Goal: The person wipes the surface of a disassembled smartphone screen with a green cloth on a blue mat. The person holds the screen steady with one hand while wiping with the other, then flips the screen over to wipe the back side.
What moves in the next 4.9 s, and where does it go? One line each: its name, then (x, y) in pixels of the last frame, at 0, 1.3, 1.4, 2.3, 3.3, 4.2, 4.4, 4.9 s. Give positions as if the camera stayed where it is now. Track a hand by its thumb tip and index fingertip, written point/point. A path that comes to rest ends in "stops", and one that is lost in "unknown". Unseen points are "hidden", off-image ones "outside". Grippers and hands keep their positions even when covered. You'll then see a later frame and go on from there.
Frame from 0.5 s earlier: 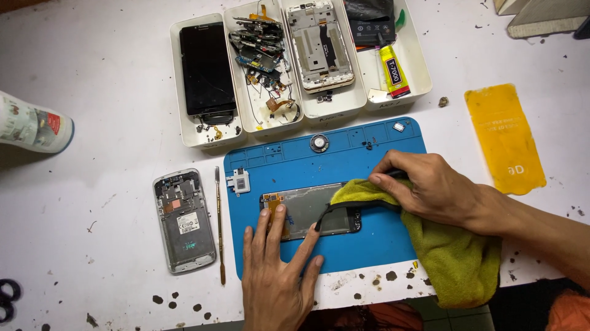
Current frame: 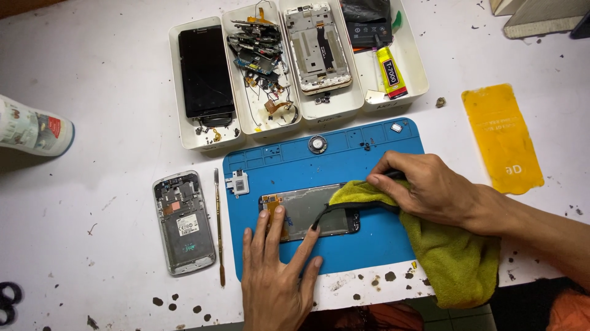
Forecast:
left hand: (319, 259)/(314, 225) (319, 258)/(315, 224) (319, 259)/(314, 225) (320, 258)/(316, 225) (319, 257)/(316, 224) (304, 257)/(307, 208) (317, 250)/(331, 210) (319, 241)/(331, 210)
right hand: (371, 185)/(373, 177) (370, 186)/(372, 179) (371, 187)/(373, 180) (371, 189)/(374, 181) (383, 208)/(383, 203) (383, 223)/(385, 219) (382, 227)/(385, 223) (376, 221)/(378, 216)

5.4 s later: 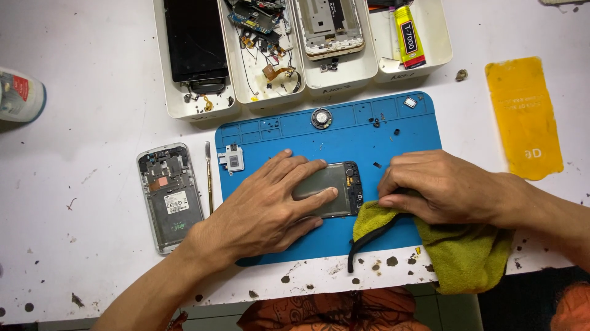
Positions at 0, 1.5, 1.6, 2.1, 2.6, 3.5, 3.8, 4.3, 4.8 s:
green cloth with black trim: (454, 239) (469, 236) (470, 235) (469, 238) (469, 244) stops
detached phone screen with orange flex cable: (313, 190) (307, 194) (307, 194) (309, 191) (315, 198) (323, 190) (321, 189) (323, 197) (340, 198)
left hand: (321, 223)/(335, 192) (286, 191)/(277, 161) (284, 210)/(282, 157) (284, 226)/(275, 174) (283, 222)/(293, 175) (295, 198)/(293, 191) (292, 195)/(292, 192) (292, 208)/(295, 203) (292, 203)/(297, 201)
right hand: (383, 205)/(385, 199) (405, 190)/(421, 180) (402, 190)/(419, 175) (396, 187)/(410, 158) (359, 214)/(348, 158) (369, 200)/(353, 175) (382, 197)/(354, 180) (381, 200)/(353, 190) (379, 222)/(351, 182)

